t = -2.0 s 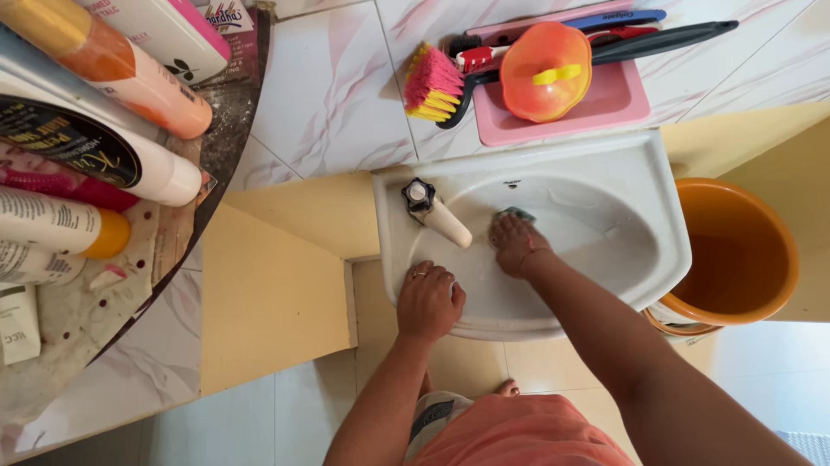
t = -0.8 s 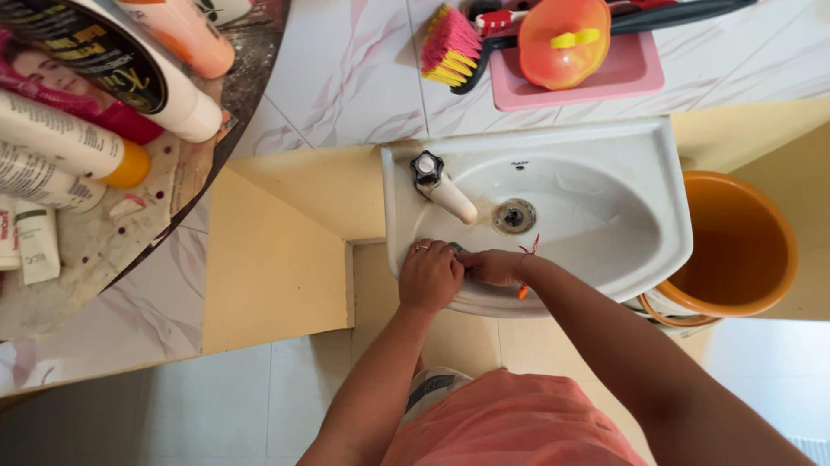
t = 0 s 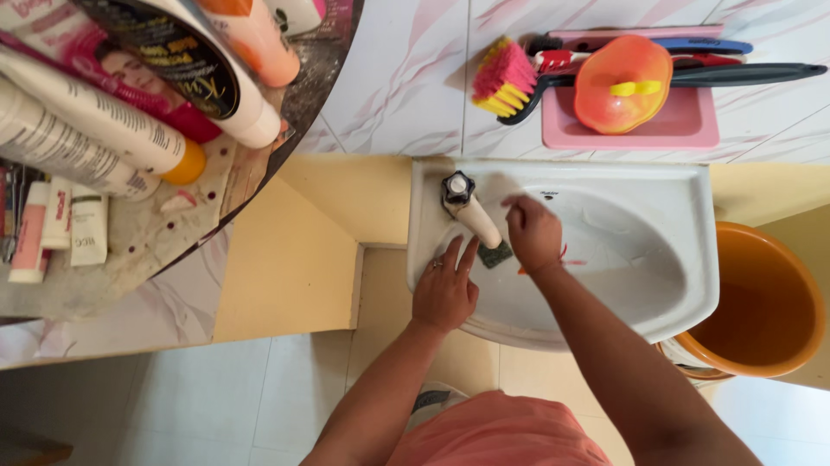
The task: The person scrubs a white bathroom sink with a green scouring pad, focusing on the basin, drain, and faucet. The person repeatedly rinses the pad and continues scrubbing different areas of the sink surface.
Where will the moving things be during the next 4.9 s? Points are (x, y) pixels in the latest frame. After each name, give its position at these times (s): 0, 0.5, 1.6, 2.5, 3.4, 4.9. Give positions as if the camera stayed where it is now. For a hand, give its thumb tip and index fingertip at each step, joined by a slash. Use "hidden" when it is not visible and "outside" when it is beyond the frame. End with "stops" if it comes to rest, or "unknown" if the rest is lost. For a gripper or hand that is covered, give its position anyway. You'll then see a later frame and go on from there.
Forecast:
green scouring pad: (494, 254) (494, 254) hidden hidden (600, 315) hidden
left hand: (466, 281)/(473, 238) (462, 276)/(464, 232) (463, 278)/(461, 234) (466, 274)/(470, 253) (466, 276)/(467, 271) (433, 307)/(428, 226)
right hand: (515, 205)/(505, 200) (437, 201)/(454, 170) (530, 282)/(521, 265) (504, 322)/(494, 301) (599, 318)/(599, 306) (458, 221)/(473, 200)

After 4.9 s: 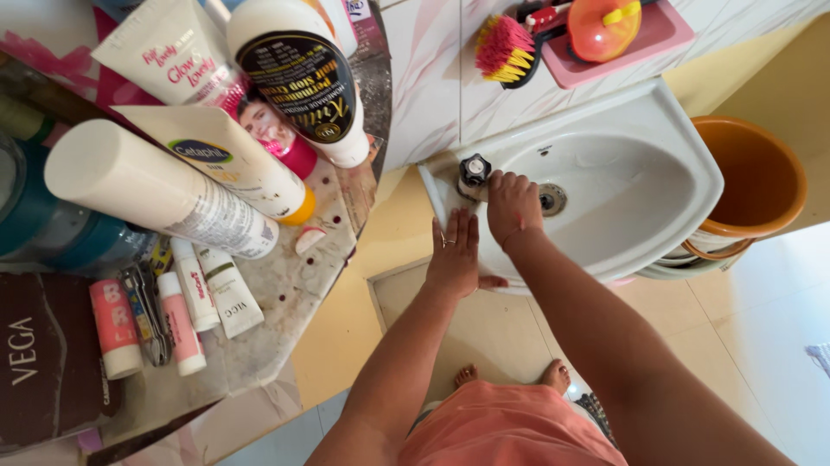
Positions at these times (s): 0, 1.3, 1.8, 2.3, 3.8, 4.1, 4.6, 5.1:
green scouring pad: hidden hidden (518, 159) (509, 196) hidden (459, 196) (493, 210) (530, 224)
white swivel faucet with black knob: (488, 183) (483, 188) (494, 174) (497, 166) stops
left hand: (506, 286)/(468, 217) (508, 285)/(466, 210) (510, 281)/(468, 210) (509, 270)/(466, 220) (492, 275)/(480, 237) (495, 285)/(481, 243) (495, 287)/(474, 246) (481, 230)/(482, 215)
right hand: (498, 200)/(501, 177) (516, 212)/(489, 190) (519, 175)/(514, 148) (514, 202)/(519, 185) (425, 215)/(448, 182) (435, 228)/(448, 194) (425, 208)/(435, 170) (481, 229)/(476, 222)

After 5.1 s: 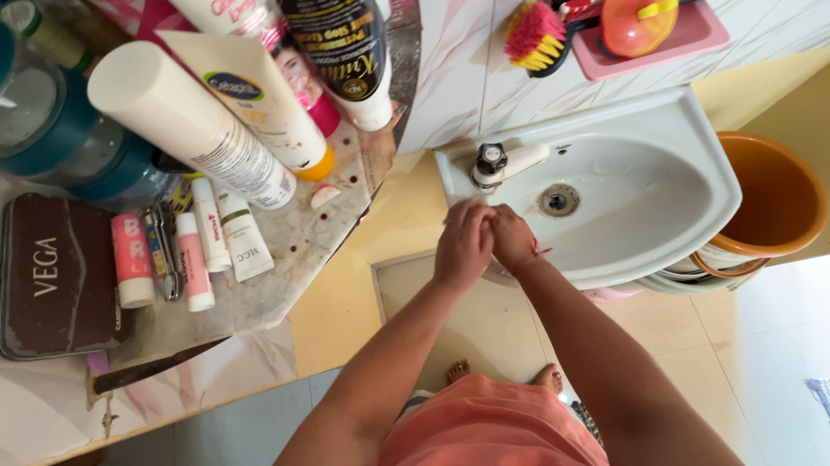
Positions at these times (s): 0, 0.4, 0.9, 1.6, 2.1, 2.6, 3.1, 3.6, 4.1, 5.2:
green scouring pad: (536, 227) (564, 242) (577, 222) (513, 164) (519, 148) (583, 126) (525, 136) (565, 132) (616, 108) (672, 147)
white swivel faucet with black knob: (510, 162) (494, 172) (499, 179) stops
left hand: (487, 225)/(489, 210) (540, 191)/(543, 143) (532, 215)/(545, 193) (511, 233)/(475, 188) (506, 237)/(476, 193) (500, 235)/(478, 193) (511, 229)/(484, 196) (506, 229)/(485, 194) (504, 225)/(483, 189) (497, 227)/(482, 190)
right hand: (487, 227)/(483, 219) (569, 236)/(574, 226) (590, 217)/(594, 210) (518, 166)/(517, 154) (535, 186)/(512, 152) (557, 164)/(575, 125) (532, 170)/(521, 137) (550, 165)/(560, 129) (597, 154)/(611, 106) (653, 185)/(674, 144)

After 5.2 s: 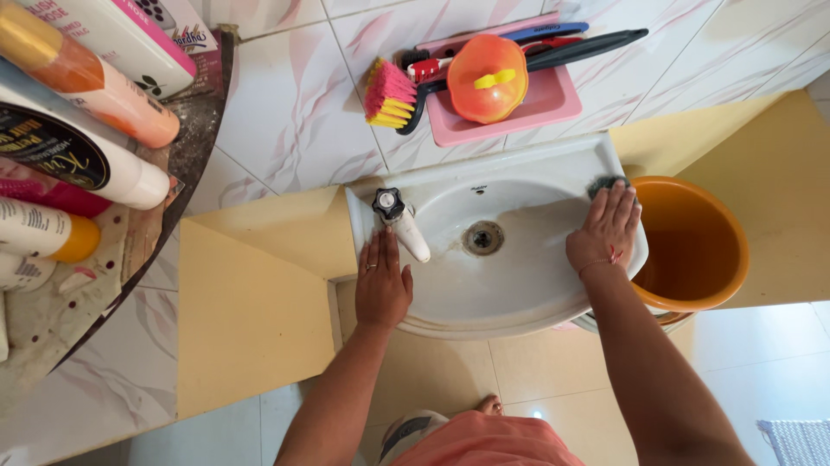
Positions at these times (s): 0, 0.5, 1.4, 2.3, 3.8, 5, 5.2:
green scouring pad: (606, 189) (599, 147) (609, 264) (615, 249) (521, 244) (447, 246) (434, 261)
left hand: (407, 268)/(387, 230) (388, 266)/(387, 228) (392, 262)/(390, 225) stops
right hand: (585, 228)/(608, 186) (569, 211)/(593, 148) (575, 289)/(596, 258) (577, 276)/(600, 247) (499, 274)/(516, 251) (437, 283)/(431, 258) (443, 294)/(425, 272)

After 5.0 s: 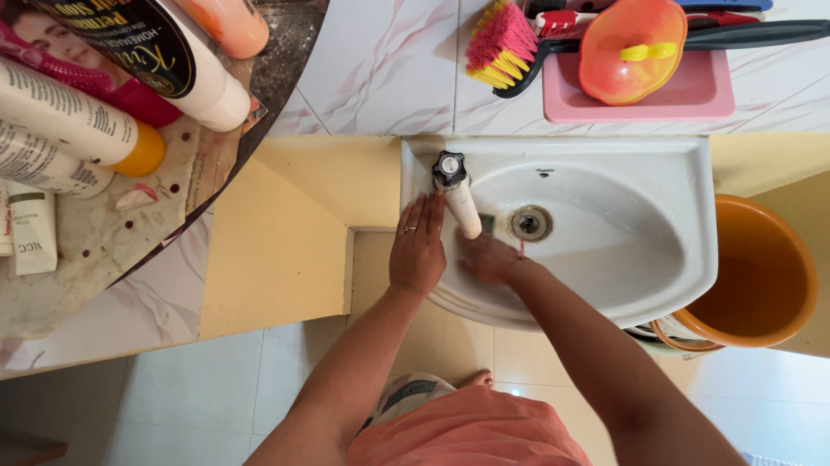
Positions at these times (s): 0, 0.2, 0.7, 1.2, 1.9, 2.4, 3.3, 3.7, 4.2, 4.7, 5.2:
green scouring pad: (484, 227) (468, 240) (536, 212) (534, 211) (467, 263) (587, 286) (549, 303) (530, 312) (667, 234) (635, 157) (612, 155)
right hand: (465, 263)/(463, 236) (471, 275)/(455, 249) (558, 251)/(551, 230) (540, 245)/(527, 213) (460, 288)/(458, 276) (583, 293)/(582, 285) (647, 284)/(646, 275) (536, 318)/(536, 298) (644, 255)/(689, 213) (594, 181)/(655, 152) (599, 177)/(631, 139)

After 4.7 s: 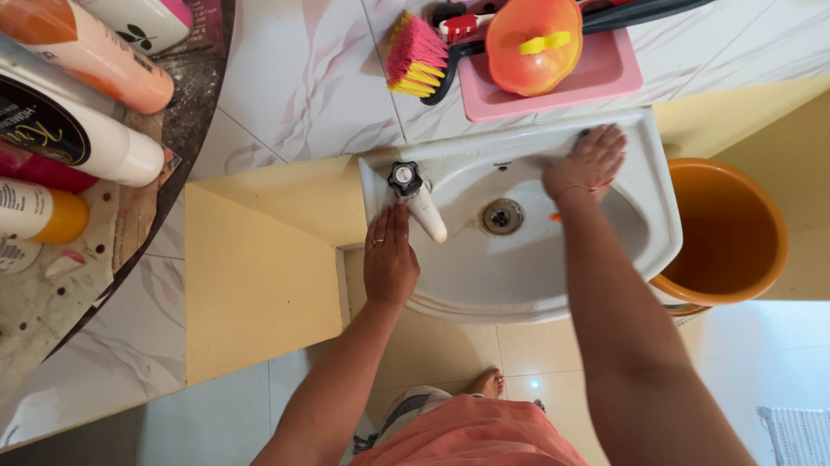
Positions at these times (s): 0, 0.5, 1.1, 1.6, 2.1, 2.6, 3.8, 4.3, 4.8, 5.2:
green scouring pad: (587, 137) (564, 139) (484, 150) (616, 127) (621, 165) (629, 242) hidden (404, 291) (389, 196) (389, 211)
left hand: (401, 242)/(400, 203) (399, 241)/(398, 201) (402, 241)/(399, 201) (400, 239)/(398, 200) (401, 241)/(399, 202) (398, 239)/(396, 205) (415, 285)/(427, 266) (404, 303)/(409, 279) (388, 209)/(378, 175) (388, 229)/(380, 195)
right hand: (552, 166)/(605, 130) (554, 162)/(578, 121) (476, 190)/(476, 145) (593, 130)/(645, 108) (609, 178)/(632, 146) (608, 259)/(625, 226) (408, 305)/(413, 284) (519, 274)/(516, 271) (518, 268)/(519, 272) (521, 267)/(520, 272)

